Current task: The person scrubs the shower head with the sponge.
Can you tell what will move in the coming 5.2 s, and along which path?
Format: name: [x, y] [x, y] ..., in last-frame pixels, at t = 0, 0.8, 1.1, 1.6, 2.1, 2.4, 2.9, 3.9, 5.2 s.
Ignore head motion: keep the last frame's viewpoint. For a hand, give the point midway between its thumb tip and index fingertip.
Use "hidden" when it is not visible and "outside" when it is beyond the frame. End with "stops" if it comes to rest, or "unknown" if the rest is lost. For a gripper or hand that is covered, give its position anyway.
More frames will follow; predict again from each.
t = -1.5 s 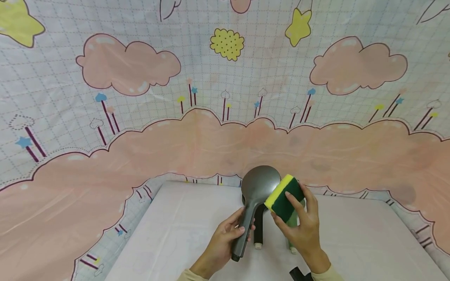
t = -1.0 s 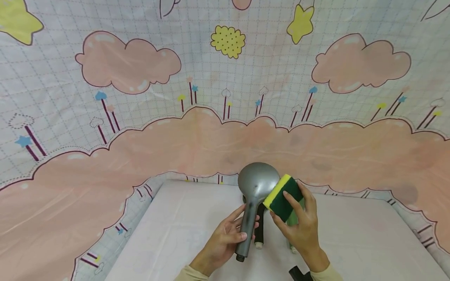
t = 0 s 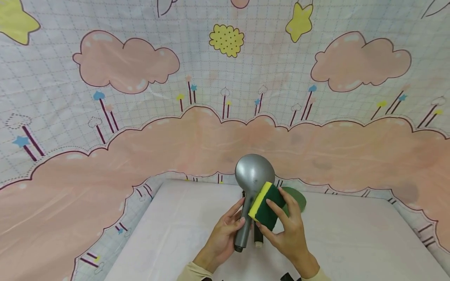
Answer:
yellow and green sponge: [267, 205] [272, 201] [274, 200] [265, 208] [258, 219] [255, 224] [260, 218] [258, 223] [257, 224]
right hand: [259, 211] [263, 208] [265, 207] [257, 214] [249, 227] [247, 233] [251, 227] [249, 231] [248, 232]

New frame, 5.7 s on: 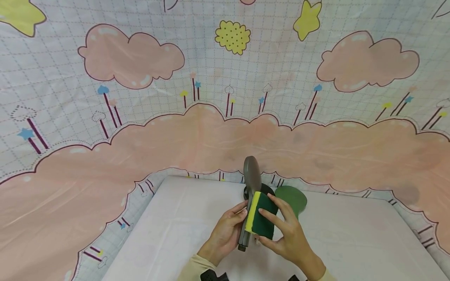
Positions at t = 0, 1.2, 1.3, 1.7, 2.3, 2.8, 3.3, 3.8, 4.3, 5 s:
gray shower head: [251, 194] [250, 195] [250, 195] [250, 196] [250, 198] [251, 200] [252, 202] [252, 202] [254, 205] [256, 209]
yellow and green sponge: [262, 215] [259, 230] [260, 230] [262, 223] [264, 217] [266, 211] [272, 204] [278, 200] [286, 198] [291, 196]
left hand: [245, 205] [244, 204] [243, 203] [244, 205] [245, 207] [244, 209] [244, 213] [242, 212] [244, 217] [246, 223]
right hand: [252, 222] [249, 240] [250, 239] [251, 232] [254, 225] [257, 219] [262, 212] [269, 209] [279, 205] [287, 202]

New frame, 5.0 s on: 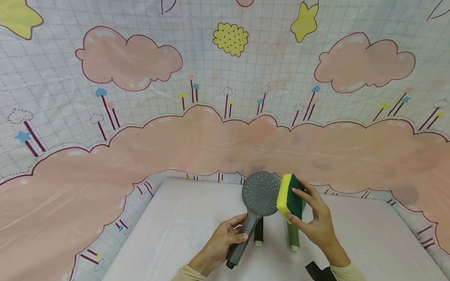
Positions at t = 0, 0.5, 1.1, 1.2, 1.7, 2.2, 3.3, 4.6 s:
yellow and green sponge: [290, 197] [287, 198] [280, 204] [281, 203] [284, 199] [277, 199] [272, 199] [275, 196]
right hand: [286, 203] [277, 204] [270, 211] [271, 211] [274, 205] [268, 206] stops

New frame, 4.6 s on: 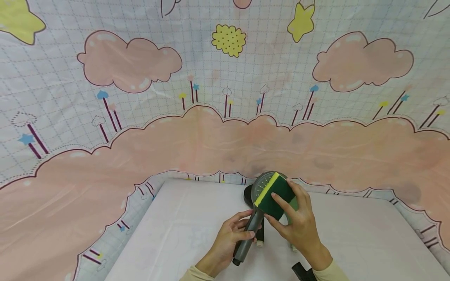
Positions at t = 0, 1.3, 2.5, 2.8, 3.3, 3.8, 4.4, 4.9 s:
gray shower head: [257, 211] [256, 215] [251, 196] [253, 194] [251, 196] [245, 192] [248, 195] [248, 196]
yellow and green sponge: [274, 195] [268, 196] [261, 214] [259, 218] [256, 223] [252, 231] [257, 222] [260, 222]
left hand: [251, 222] [250, 221] [242, 210] [242, 208] [241, 204] [236, 200] [238, 203] [241, 206]
right hand: [265, 205] [259, 206] [251, 223] [249, 228] [247, 234] [243, 242] [248, 232] [250, 232]

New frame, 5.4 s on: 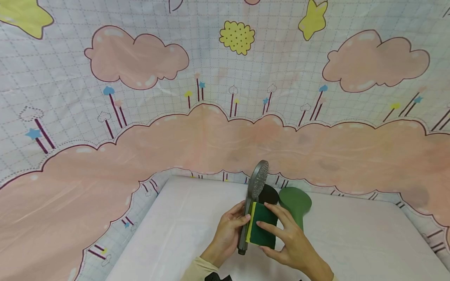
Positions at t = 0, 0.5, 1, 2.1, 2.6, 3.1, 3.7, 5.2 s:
gray shower head: [252, 197] [254, 198] [252, 200] [254, 201] [255, 205] [257, 208] [258, 208] [236, 198]
yellow and green sponge: [262, 225] [264, 221] [259, 230] [265, 220] [272, 211] [284, 202] [291, 200] [296, 210]
left hand: [246, 207] [247, 207] [244, 205] [245, 207] [246, 209] [246, 213] [248, 214] [228, 204]
right hand: [253, 235] [254, 232] [250, 241] [254, 232] [263, 222] [276, 212] [283, 209] [287, 218]

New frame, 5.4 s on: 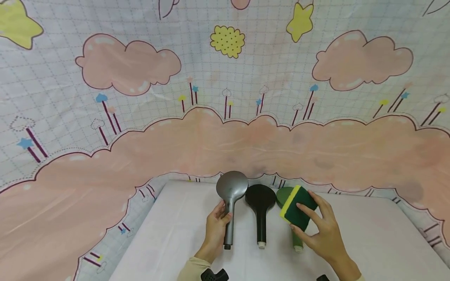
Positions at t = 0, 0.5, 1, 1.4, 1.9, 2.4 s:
yellow and green sponge: [299, 208] [312, 208] [323, 210] [326, 212] [328, 218] [326, 225]
right hand: [290, 216] [303, 215] [315, 214] [318, 215] [319, 219] [317, 223]

